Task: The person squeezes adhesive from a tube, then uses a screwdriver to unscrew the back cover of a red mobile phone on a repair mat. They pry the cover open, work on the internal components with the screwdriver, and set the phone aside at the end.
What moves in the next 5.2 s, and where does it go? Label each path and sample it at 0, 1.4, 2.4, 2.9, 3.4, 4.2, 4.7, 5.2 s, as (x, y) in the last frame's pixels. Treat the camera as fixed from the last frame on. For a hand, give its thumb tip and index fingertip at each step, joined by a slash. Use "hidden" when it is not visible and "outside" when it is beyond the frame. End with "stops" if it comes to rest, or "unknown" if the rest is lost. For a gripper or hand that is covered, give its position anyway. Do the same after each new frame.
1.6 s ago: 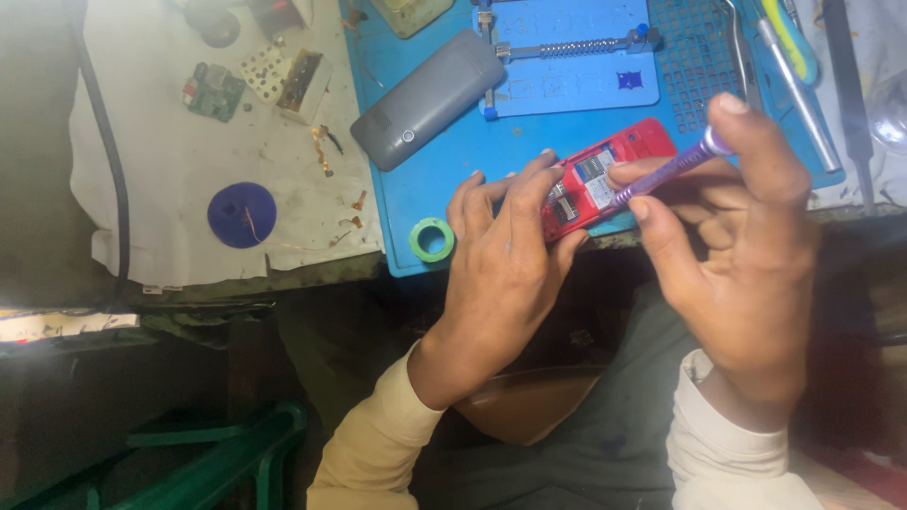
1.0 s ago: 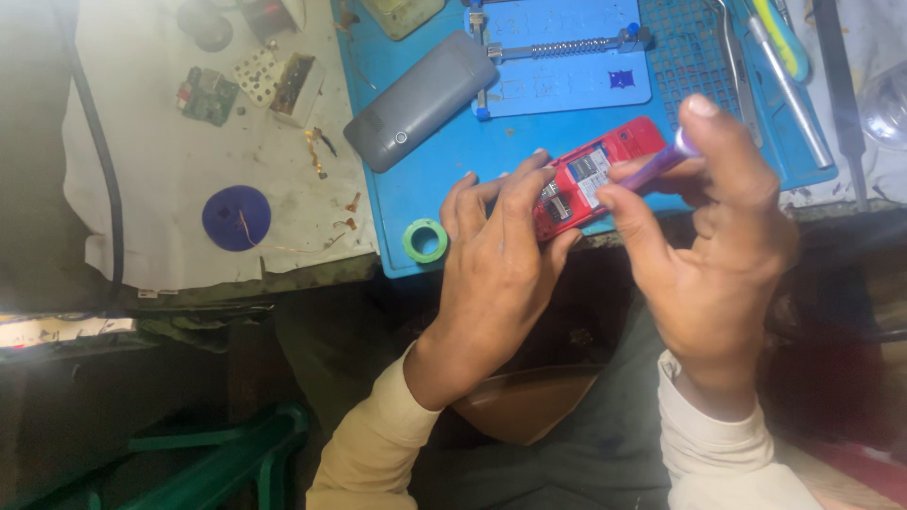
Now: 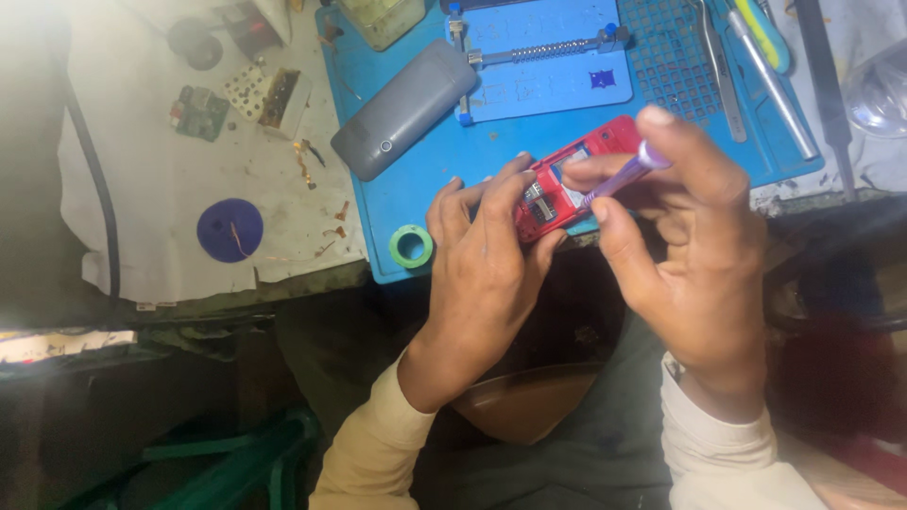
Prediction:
red mobile phone: (565, 180) (577, 173) hidden hidden hidden hidden (616, 198) (616, 198)
left hand: (556, 236)/(526, 168) (556, 234)/(529, 163) (626, 185)/(682, 111) (629, 180)/(677, 119) (603, 164)/(651, 97) (618, 185)/(676, 120) (619, 181)/(678, 115) (628, 199)/(691, 128)
right hand: (600, 203)/(663, 127) (608, 208)/(689, 147) (601, 186)/(613, 147) (611, 204)/(615, 159) (615, 194)/(624, 151) (605, 208)/(619, 179) (591, 202)/(610, 163) (624, 213)/(642, 155)

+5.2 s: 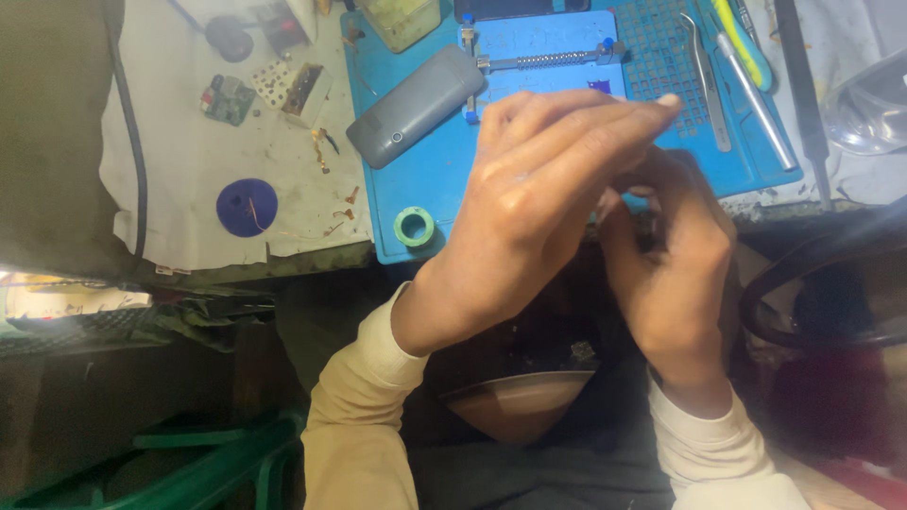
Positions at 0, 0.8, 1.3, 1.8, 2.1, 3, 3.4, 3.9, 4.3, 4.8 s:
red mobile phone: (599, 189) (599, 189) (569, 170) (562, 169) (564, 172) (576, 173) (593, 177) (579, 169) stops
purple precision screwdriver: hidden (627, 149) (619, 166) (607, 170) (623, 163) (648, 169) (677, 185) (685, 237) (657, 227) (629, 208)
left hand: (606, 183)/(657, 114) (630, 193)/(589, 86) (560, 230)/(522, 149) (560, 231)/(523, 150) (561, 231)/(524, 149) (564, 233)/(531, 149) (566, 230)/(558, 156) (572, 230)/(546, 133) (558, 235)/(533, 136) (544, 233)/(520, 137)
right hand: (606, 202)/(621, 146) (588, 179)/(662, 115) (605, 195)/(655, 120) (596, 191)/(658, 121) (606, 187)/(673, 109) (633, 194)/(717, 131) (652, 198)/(773, 154) (642, 231)/(768, 229) (612, 230)/(729, 214) (590, 217)/(691, 190)

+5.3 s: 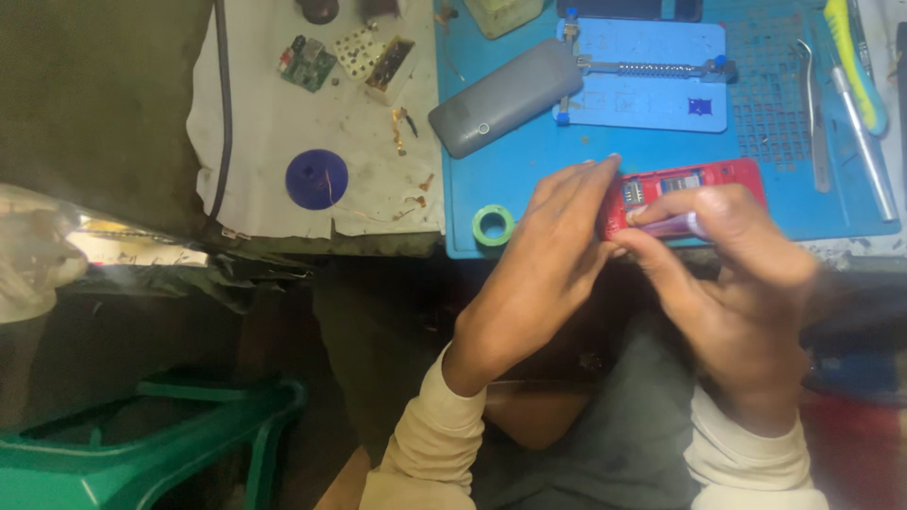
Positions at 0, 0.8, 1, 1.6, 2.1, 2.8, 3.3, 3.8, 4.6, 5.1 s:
red mobile phone: (672, 191) (663, 203) (651, 204) (622, 193) (659, 172) (672, 190) (677, 210) (695, 219) (735, 238) (692, 205)
purple precision screwdriver: (666, 227) (680, 190) (665, 206) (671, 200) (691, 202) (695, 189) (715, 207) (727, 200) (747, 188) (706, 198)
left hand: (604, 246)/(615, 156) (615, 238)/(606, 153) (606, 240)/(604, 162) (606, 241)/(604, 152) (613, 238)/(610, 166) (634, 237)/(619, 174) (635, 238)/(638, 168) (702, 217)/(789, 150) (677, 226)/(724, 144) (642, 251)/(634, 176)
right hand: (632, 238)/(678, 198) (661, 237)/(729, 163) (645, 227)/(689, 177) (634, 221)/(709, 159) (683, 212)/(722, 196) (661, 211)/(734, 161) (702, 221)/(781, 169) (680, 214)/(796, 158) (695, 203)/(796, 172) (665, 214)/(767, 171)

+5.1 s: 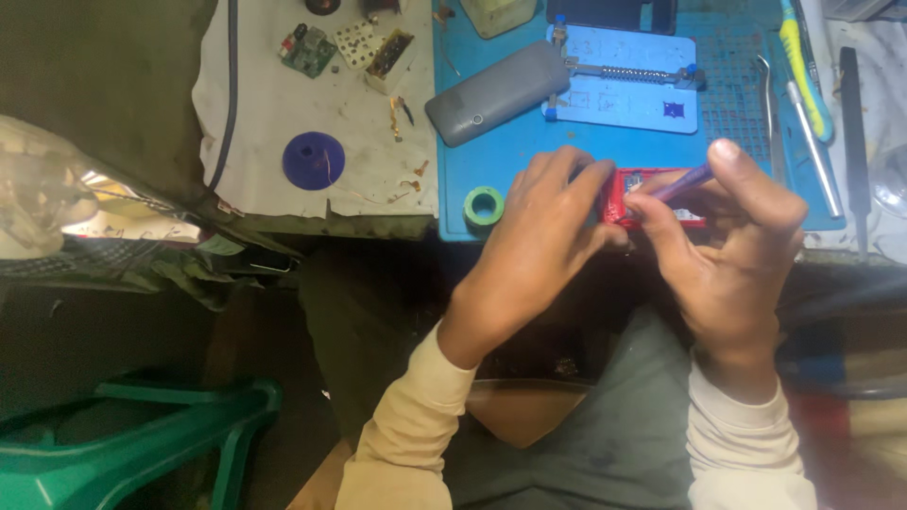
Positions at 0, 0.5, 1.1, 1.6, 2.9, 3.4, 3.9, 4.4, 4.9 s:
red mobile phone: (663, 197) (662, 203) (649, 196) (665, 206) (660, 203) (636, 216) (650, 199) (662, 204) (645, 212)
purple precision screwdriver: (676, 186) (679, 207) (692, 196) (681, 193) (665, 200) (671, 183) (679, 186) (671, 189) (682, 180)
right hand: (639, 202)/(728, 159) (647, 229)/(734, 172) (649, 214)/(716, 149) (650, 212)/(740, 171) (631, 236)/(716, 185) (652, 209)/(726, 153) (638, 203)/(732, 160) (639, 214)/(734, 161) (647, 207)/(739, 152)

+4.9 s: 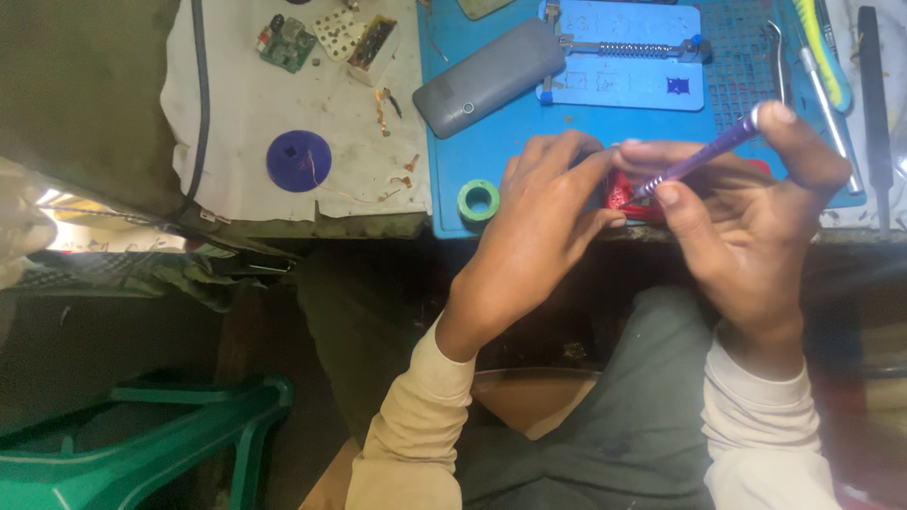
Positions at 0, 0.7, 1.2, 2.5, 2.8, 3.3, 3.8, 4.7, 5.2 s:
red mobile phone: (652, 195) (650, 195) (648, 199) (668, 189) (654, 193) (668, 189) (660, 191) (673, 192) (665, 192)
purple precision screwdriver: (692, 162) (678, 180) (685, 171) (682, 166) (682, 168) (681, 165) (681, 166) (695, 155) (699, 164)
right hand: (655, 191)/(754, 129) (649, 201)/(741, 156) (657, 200)/(754, 142) (641, 206)/(745, 122) (651, 203)/(745, 135) (645, 202)/(746, 126) (640, 195)/(749, 119) (655, 188)/(768, 122) (668, 187)/(780, 127)

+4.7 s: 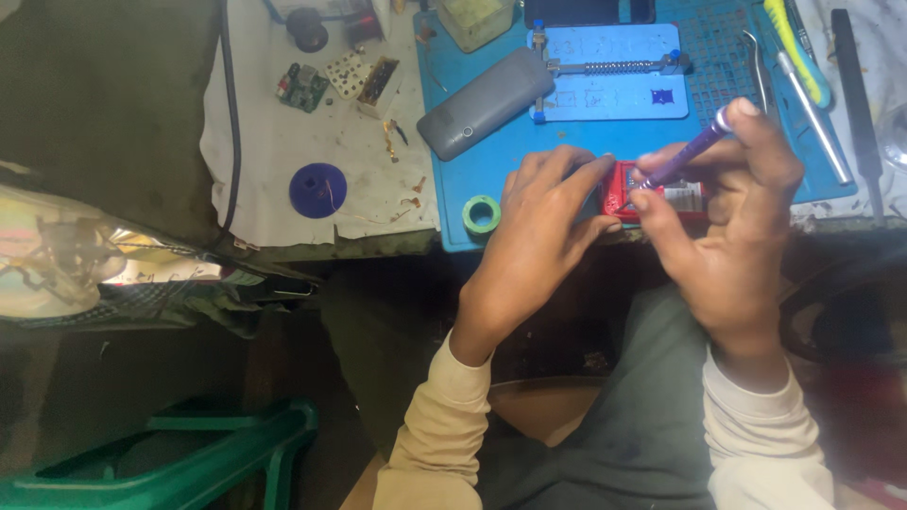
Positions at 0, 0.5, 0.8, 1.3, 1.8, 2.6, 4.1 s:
red mobile phone: (666, 193) (658, 193) (654, 194) (663, 194) (661, 192) (665, 195) (821, 44)
purple precision screwdriver: (680, 157) (685, 165) (678, 165) (671, 168) (690, 165) (721, 146) outside
left hand: (612, 225)/(612, 159) (613, 225)/(611, 159) (614, 225)/(611, 159) (613, 225)/(612, 161) (614, 226)/(611, 159) (615, 225)/(611, 155) (786, 108)/(769, 54)
right hand: (648, 190)/(741, 123) (660, 188)/(753, 127) (657, 188)/(743, 129) (638, 198)/(725, 132) (655, 188)/(752, 133) (688, 178)/(800, 112) (895, 260)/outside

